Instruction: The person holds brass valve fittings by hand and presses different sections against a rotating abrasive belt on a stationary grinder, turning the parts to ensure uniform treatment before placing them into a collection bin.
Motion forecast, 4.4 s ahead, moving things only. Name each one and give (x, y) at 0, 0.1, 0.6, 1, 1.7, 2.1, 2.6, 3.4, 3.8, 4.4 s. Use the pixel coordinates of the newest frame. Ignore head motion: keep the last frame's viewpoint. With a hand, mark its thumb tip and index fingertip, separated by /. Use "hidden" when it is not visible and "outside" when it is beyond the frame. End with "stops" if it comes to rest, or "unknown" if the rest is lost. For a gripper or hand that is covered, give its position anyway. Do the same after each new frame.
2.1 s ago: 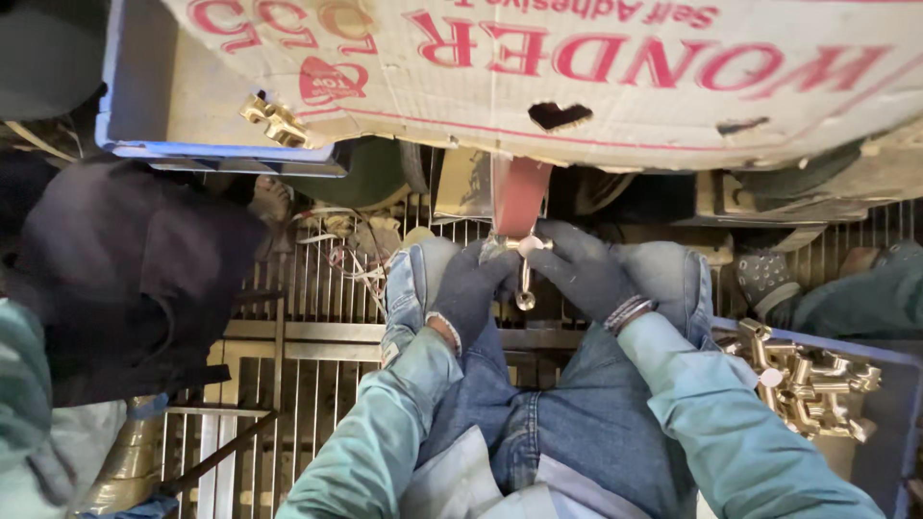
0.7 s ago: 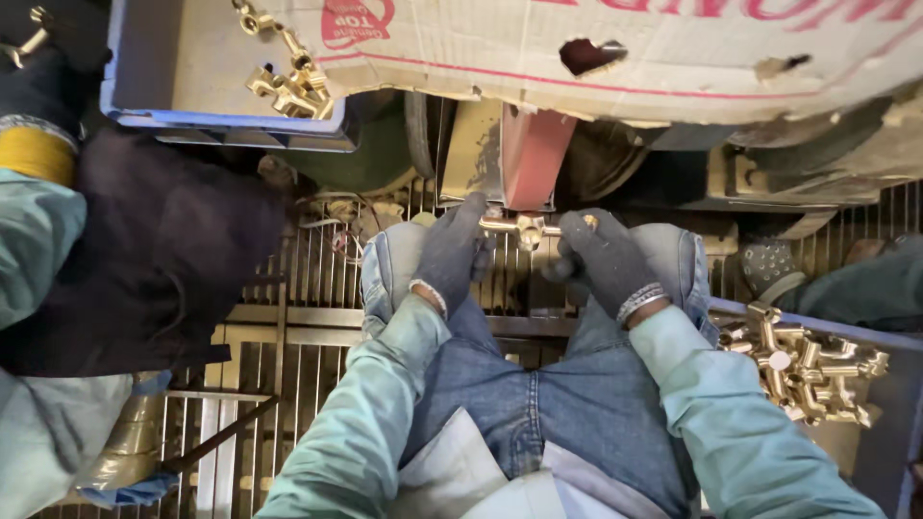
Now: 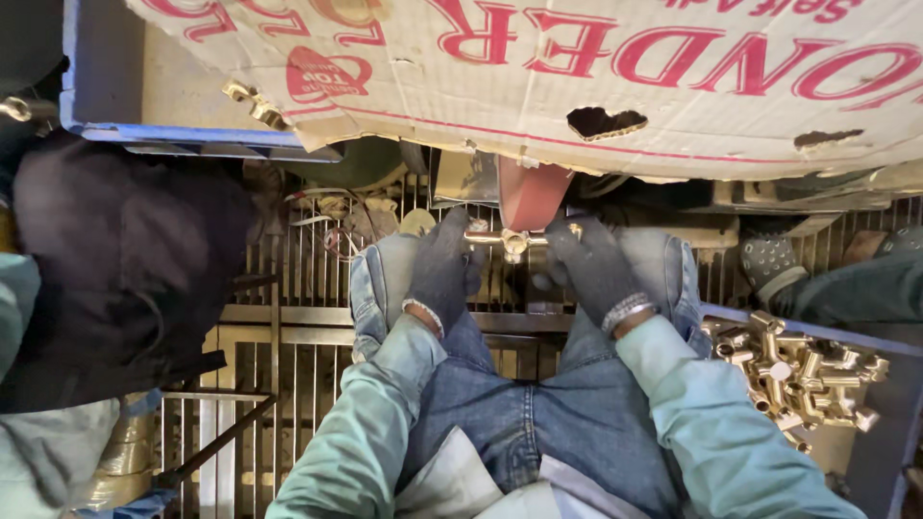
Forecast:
brass valve fitting: (515, 242) (508, 244) (528, 245) (347, 203) hidden hidden hidden hidden hidden hidden
brass valve fitting: hidden hidden hidden hidden (862, 375) (583, 288) (540, 241) (550, 265) (508, 246) (497, 250)
left hand: (460, 211)/(475, 233) (457, 218)/(469, 237) (479, 244)/(480, 218) (283, 207)/(307, 217) (430, 275)/(441, 253) (547, 305)/(541, 282) (474, 219)/(492, 241) (487, 261)/(502, 263) (453, 253)/(458, 256) (512, 274)/(473, 256)
right hand: (554, 265)/(549, 240) (553, 261)/(550, 237) (569, 253)/(578, 230) (779, 324)/(843, 296) (808, 317)/(802, 294) (659, 298)/(632, 264) (607, 243)/(592, 237) (610, 263)/(600, 257) (556, 234)/(536, 232) (498, 263)/(487, 251)

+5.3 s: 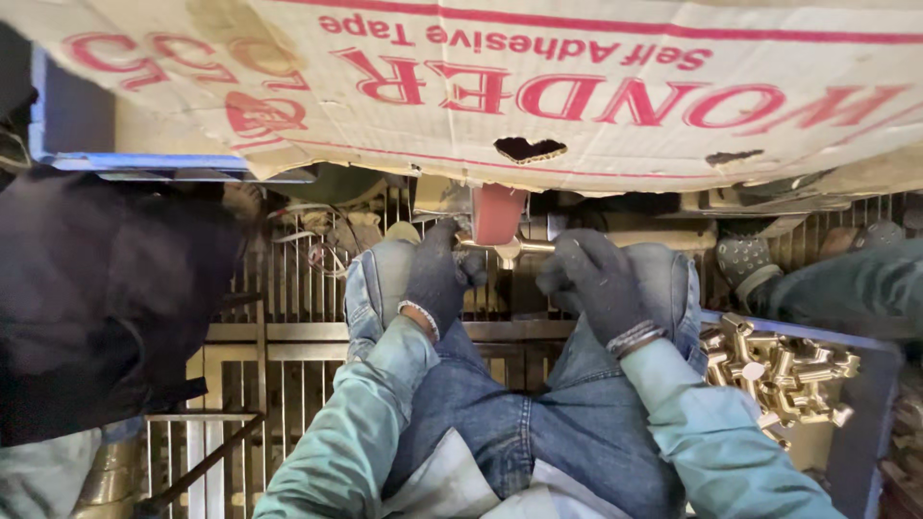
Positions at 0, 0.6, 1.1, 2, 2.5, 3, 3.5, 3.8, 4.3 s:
brass valve fitting: (506, 248) (512, 242) (531, 315) (463, 248) (462, 237) (559, 336) (518, 259) (506, 246) (515, 237)
left hand: (465, 239)/(475, 227) (445, 212)/(465, 237) (498, 359)/(458, 308) (417, 231)/(421, 231) (420, 251)/(424, 217) (458, 340)/(453, 297) (444, 229)/(470, 251) (460, 227)/(473, 232) (447, 203)/(467, 236)
right hand: (565, 250)/(557, 252) (557, 262)/(561, 238) (557, 319)/(563, 258) (513, 247)/(508, 258) (527, 221)/(510, 240) (527, 382)/(516, 366) (570, 270)/(558, 244) (554, 248)/(548, 239) (551, 260)/(548, 221)

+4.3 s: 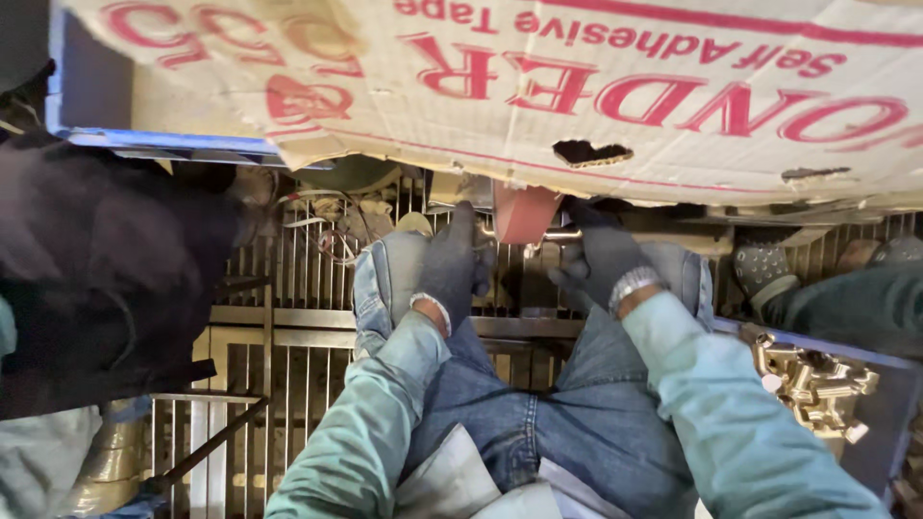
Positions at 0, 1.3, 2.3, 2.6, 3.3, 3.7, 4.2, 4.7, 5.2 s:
brass valve fitting: (531, 242) (489, 241) (524, 332) (543, 260) (537, 255) (538, 256) (538, 255) (535, 258) (565, 334)
left hand: (464, 205)/(483, 240) (438, 232)/(442, 232) (436, 336)/(452, 281) (469, 247)/(477, 232) (477, 240)/(490, 248) (473, 230)/(484, 242) (474, 231)/(484, 238) (471, 236)/(479, 224) (524, 372)/(496, 302)
right hand: (564, 266)/(563, 227) (530, 270)/(526, 244) (610, 356)/(617, 308) (587, 273)/(577, 253) (577, 257)/(571, 248) (568, 272)/(563, 251) (586, 240)/(577, 244) (572, 266)/(560, 253) (609, 313)/(607, 273)

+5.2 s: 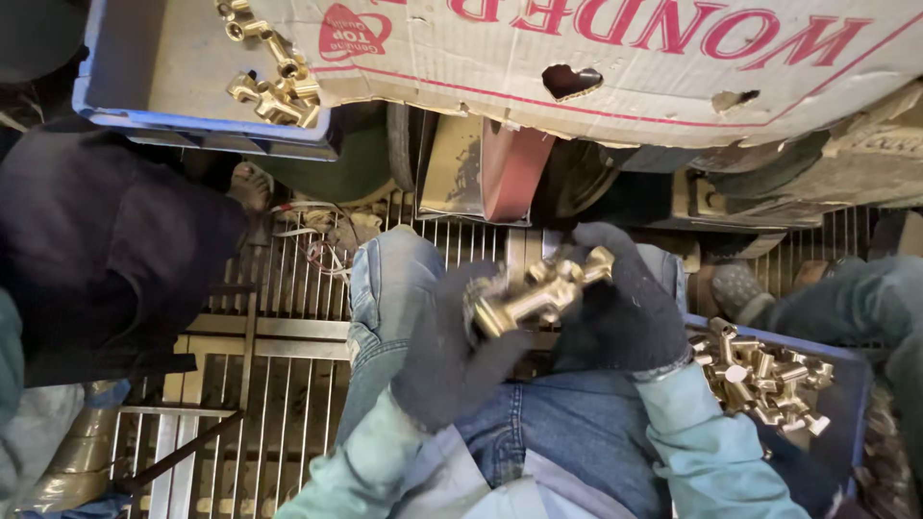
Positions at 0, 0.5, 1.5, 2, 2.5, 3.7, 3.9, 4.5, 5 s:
brass valve fitting: (548, 293) (518, 241) (514, 235) (499, 230) (511, 228) (521, 250) (527, 247) (525, 246) (558, 276)
left hand: (512, 324)/(487, 261) (457, 206)/(472, 214) (461, 204)/(472, 211) (469, 257)/(471, 228) (477, 235)/(480, 221) (471, 230)/(474, 224) (475, 230)/(477, 233) (475, 219)/(479, 231) (539, 324)/(510, 267)
right hand: (588, 279)/(585, 239) (555, 265)/(553, 243) (551, 257)/(552, 231) (525, 241)/(527, 225) (540, 218)/(534, 212) (563, 250)/(558, 245) (572, 235)/(557, 239) (557, 253)/(542, 251) (587, 278)/(572, 231)

